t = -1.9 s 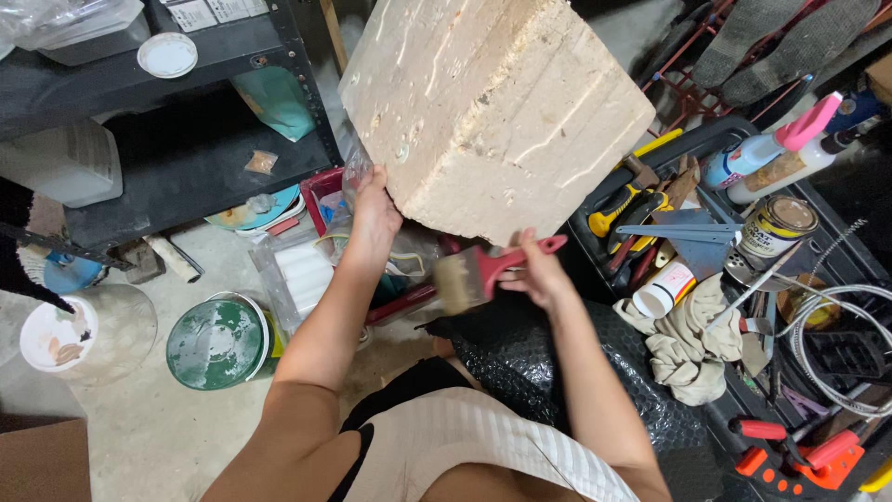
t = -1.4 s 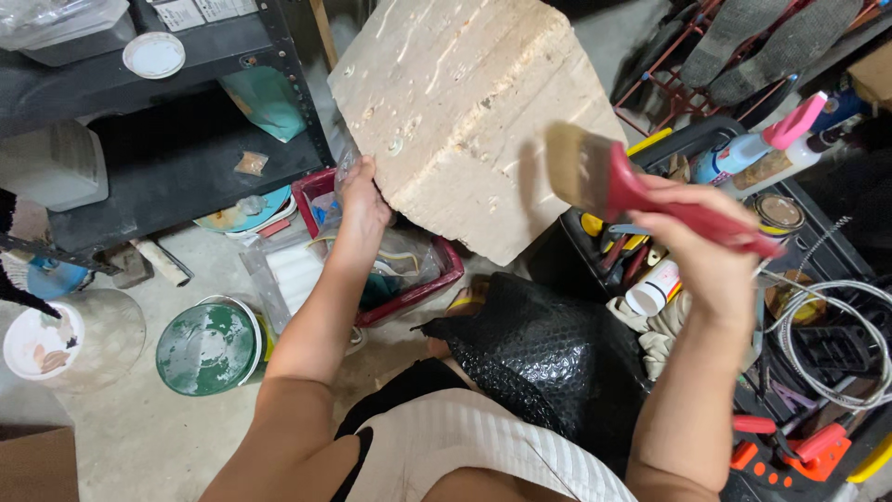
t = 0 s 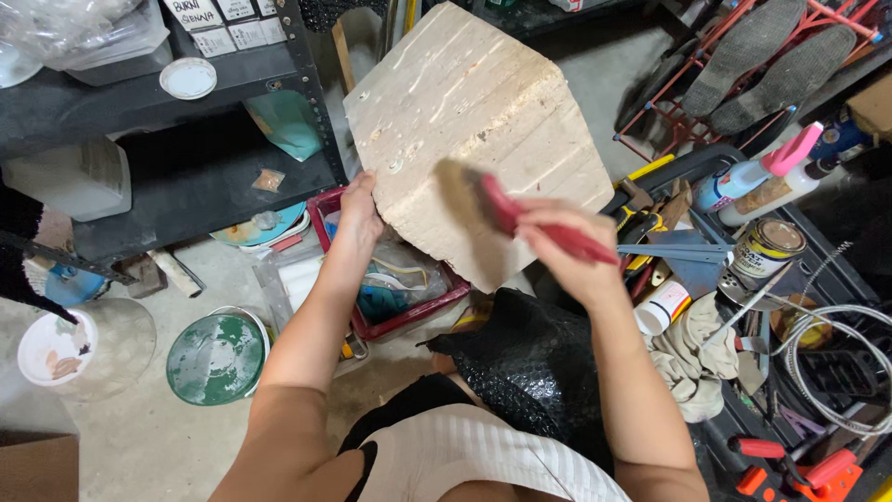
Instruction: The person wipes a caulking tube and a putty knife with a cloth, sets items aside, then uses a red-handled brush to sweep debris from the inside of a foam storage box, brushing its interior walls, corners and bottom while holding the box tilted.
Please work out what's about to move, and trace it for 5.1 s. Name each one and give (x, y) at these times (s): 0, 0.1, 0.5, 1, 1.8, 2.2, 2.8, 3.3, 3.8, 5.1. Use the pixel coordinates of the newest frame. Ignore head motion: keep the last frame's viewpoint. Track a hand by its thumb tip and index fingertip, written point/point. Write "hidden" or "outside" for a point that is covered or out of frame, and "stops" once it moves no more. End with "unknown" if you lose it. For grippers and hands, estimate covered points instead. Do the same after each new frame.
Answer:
foam storage box: (471, 146) (468, 146) (471, 151) (466, 151) (475, 144) (498, 106) (486, 109) (490, 113) (485, 107) (518, 112)
red-handled paintbrush: (510, 212) (550, 179) (662, 162) (670, 185) (694, 207) (737, 223) (599, 220) (604, 167) (668, 187) (666, 205)
left hand: (372, 174)/(380, 167) (372, 175)/(379, 170) (368, 185)/(375, 178) (364, 186)/(376, 185) (374, 164)/(384, 155) (373, 76)/(375, 50) (395, 70)/(396, 33) (410, 81)/(408, 43) (426, 88)/(422, 48) (457, 214)/(495, 169)
right hand: (535, 230)/(534, 218) (569, 196)/(572, 185) (677, 168)/(689, 161) (688, 193)/(701, 187) (711, 211)/(722, 204) (757, 232)/(772, 229) (627, 229)/(633, 219) (635, 178)/(642, 168) (681, 185)/(691, 179) (693, 212)/(701, 205)

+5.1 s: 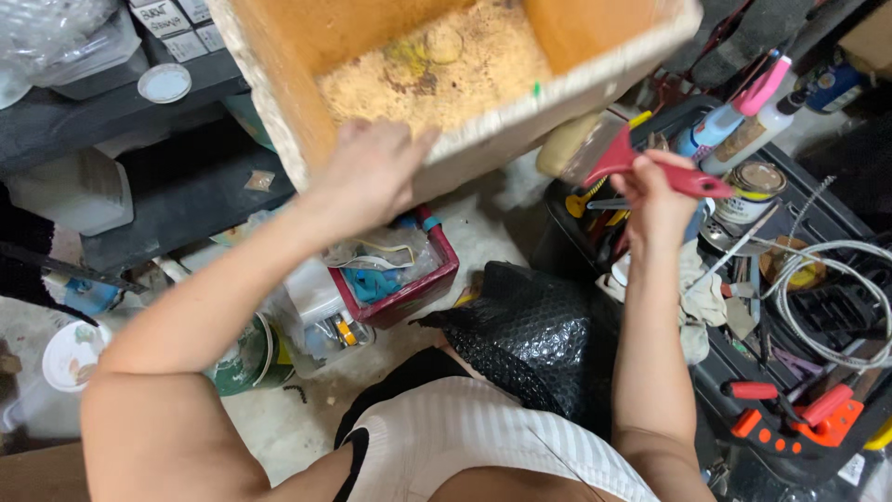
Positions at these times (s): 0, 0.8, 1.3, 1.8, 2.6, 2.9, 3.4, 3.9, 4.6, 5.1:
foam storage box: (446, 72) (437, 99) (429, 83) (431, 79) (426, 83) (425, 89) stops
red-handled paintbrush: (620, 159) (717, 149) (528, 69) (513, 56) (482, 61) (472, 99) (482, 115) (485, 97) (497, 56) (483, 72)
left hand: (402, 182)/(432, 133) (419, 231)/(441, 201) (428, 232)/(446, 203) (432, 229)/(451, 198) (436, 233)/(454, 201) stops
right hand: (645, 162)/(653, 155) (723, 168)/(734, 151) (532, 57)/(532, 51) (519, 55)/(518, 52) (485, 76)/(479, 72) (490, 118)/(477, 115) (495, 122)/(489, 119) (491, 103)/(489, 100) (498, 71)/(496, 65) (491, 92)/(484, 88)

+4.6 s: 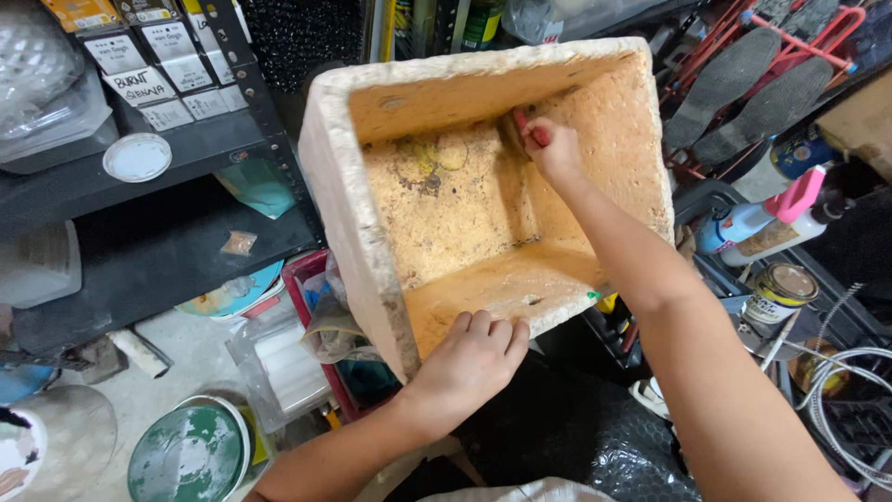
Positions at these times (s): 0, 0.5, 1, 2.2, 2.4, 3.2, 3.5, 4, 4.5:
red-handled paintbrush: (525, 131) (510, 146) (458, 159) (414, 190) (390, 190) (476, 158) (422, 217) (423, 259) (533, 210)
right hand: (526, 146)/(523, 139) (518, 166)/(511, 162) (482, 188)/(468, 181) (433, 203)/(422, 193) (417, 212)/(396, 205) (478, 179)/(472, 171) (445, 220)/(436, 216) (443, 254)/(430, 253) (539, 218)/(528, 214)

